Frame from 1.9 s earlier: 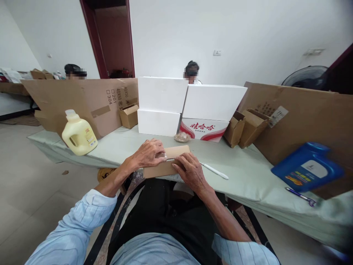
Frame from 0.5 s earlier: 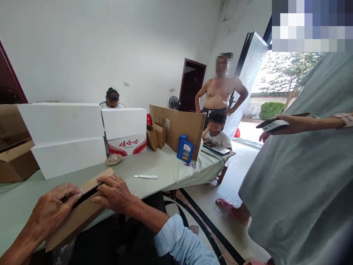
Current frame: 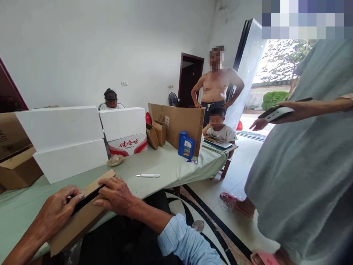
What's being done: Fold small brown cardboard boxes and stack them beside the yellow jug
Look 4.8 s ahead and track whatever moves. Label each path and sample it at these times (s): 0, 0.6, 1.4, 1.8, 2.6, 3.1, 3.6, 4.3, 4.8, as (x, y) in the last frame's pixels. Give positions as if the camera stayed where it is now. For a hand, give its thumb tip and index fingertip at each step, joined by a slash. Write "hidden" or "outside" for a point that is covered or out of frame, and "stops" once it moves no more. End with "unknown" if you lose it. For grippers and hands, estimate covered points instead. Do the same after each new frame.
small brown cardboard box: (83, 213) (81, 207) (74, 209) (81, 202) (81, 196) (83, 186) (85, 182) (84, 189) (84, 192)
right hand: (89, 207)/(98, 197) (94, 200)/(95, 198) (86, 196)/(88, 192) (89, 175)/(88, 167) (78, 167)/(84, 170) (119, 151)/(121, 155) (117, 155)/(117, 158) (117, 161)/(113, 157) (105, 174)/(104, 164)

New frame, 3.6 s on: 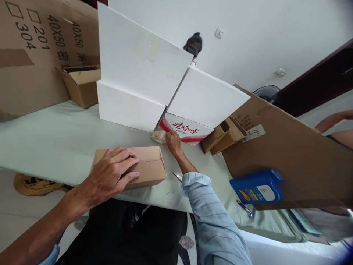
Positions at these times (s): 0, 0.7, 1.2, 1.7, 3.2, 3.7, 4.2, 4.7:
small brown cardboard box: (132, 167) (127, 169) (127, 185) (123, 188) (127, 182) (132, 183) (135, 176) outside
left hand: (138, 170)/(142, 164) (112, 177)/(113, 154) (107, 188)/(102, 167) (100, 181)/(114, 160) (86, 208)/(117, 166) (99, 189)/(87, 149) (129, 145)/(94, 110) (137, 168)/(135, 158)
right hand: (168, 135)/(165, 136) (165, 143)/(163, 135) (161, 182)/(164, 161) (148, 187)/(151, 167) (146, 173)/(150, 148) (158, 196)/(168, 160) (158, 204)/(153, 189) (332, 174)/(320, 187)

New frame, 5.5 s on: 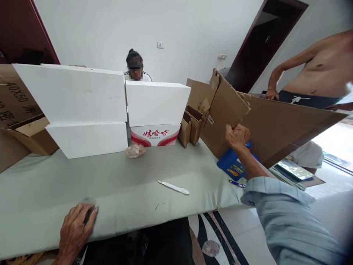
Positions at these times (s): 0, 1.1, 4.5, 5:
small brown cardboard box: (227, 110) (204, 127) hidden hidden
small brown cardboard box: (36, 137) (36, 137) (30, 139) (43, 186)
left hand: (95, 210)/(95, 208) (97, 204)/(97, 205) (12, 136)/(2, 133) outside
right hand: (227, 126)/(225, 130) (200, 129)/(202, 135) unknown

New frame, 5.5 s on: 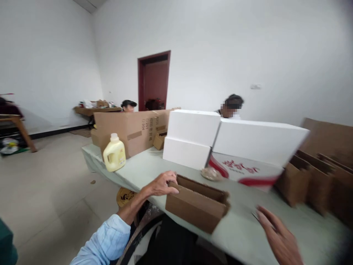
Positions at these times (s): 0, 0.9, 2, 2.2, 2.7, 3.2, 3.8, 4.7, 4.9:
small brown cardboard box: (196, 204) (193, 213) (193, 215) (192, 213) (191, 203) (191, 201) (189, 196) (199, 206) (199, 205)
left hand: (180, 193)/(176, 189) (167, 209)/(168, 203) (168, 232)/(177, 186) (167, 227)/(173, 186) (172, 209)/(173, 179) (168, 197)/(166, 193) (166, 202)/(160, 176) (173, 215)/(172, 179) (175, 214)/(173, 179)
right hand: (258, 209)/(253, 207) (223, 243)/(218, 244) (225, 247)/(216, 243) (226, 244)/(218, 240) (214, 200)/(222, 188) (205, 217)/(205, 195) (205, 206)/(202, 195) (227, 219)/(220, 208) (223, 215)/(222, 214)

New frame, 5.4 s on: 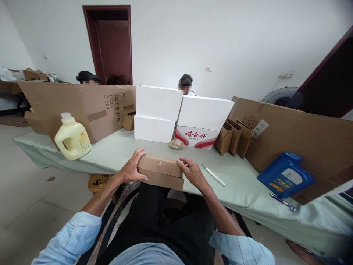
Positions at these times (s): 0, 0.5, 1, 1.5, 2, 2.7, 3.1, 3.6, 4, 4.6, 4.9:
small brown cardboard box: (161, 172) (164, 163) (162, 165) (163, 165) (162, 165) (162, 165) (162, 165) (163, 165) (163, 166) (160, 165) (159, 163)
white utility knife: (214, 175) (214, 175) (208, 171) (204, 156) (173, 164) (172, 163) (172, 163) (177, 161) (200, 168) hidden hidden
left hand: (147, 180)/(147, 154) (145, 176)/(146, 151) (146, 175)/(138, 160) (146, 176)/(140, 162) (147, 177)/(143, 161) (147, 179)/(143, 160) (147, 179)/(143, 160) (146, 179)/(143, 161) (147, 179)/(140, 160) (147, 178)/(147, 153) (145, 175)/(147, 151)
right hand: (177, 162)/(176, 162) (180, 155)/(177, 156) (208, 171)/(208, 173) (204, 160)/(201, 161) (181, 164)/(180, 169) (180, 161)/(181, 168) (180, 161)/(181, 166) (183, 158)/(187, 164) (205, 167)/(207, 174) (176, 164)/(173, 159) (165, 165)/(166, 160)

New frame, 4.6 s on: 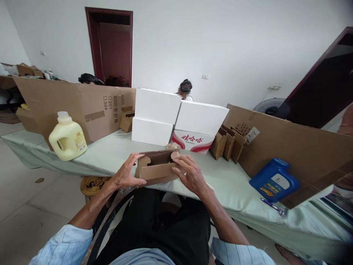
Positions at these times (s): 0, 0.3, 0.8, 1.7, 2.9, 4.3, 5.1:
left hand: (145, 180)/(145, 155) (143, 177)/(145, 152) (154, 162)/(157, 157) (161, 155)/(162, 158) (159, 151)/(161, 153) (161, 146)/(160, 148) (161, 147)/(159, 149)
right hand: (174, 167)/(171, 161) (163, 167)/(164, 163) (165, 158)/(164, 158) (167, 156)/(165, 157) (168, 154)/(165, 155) (169, 156)/(168, 145) (170, 156)/(168, 146)

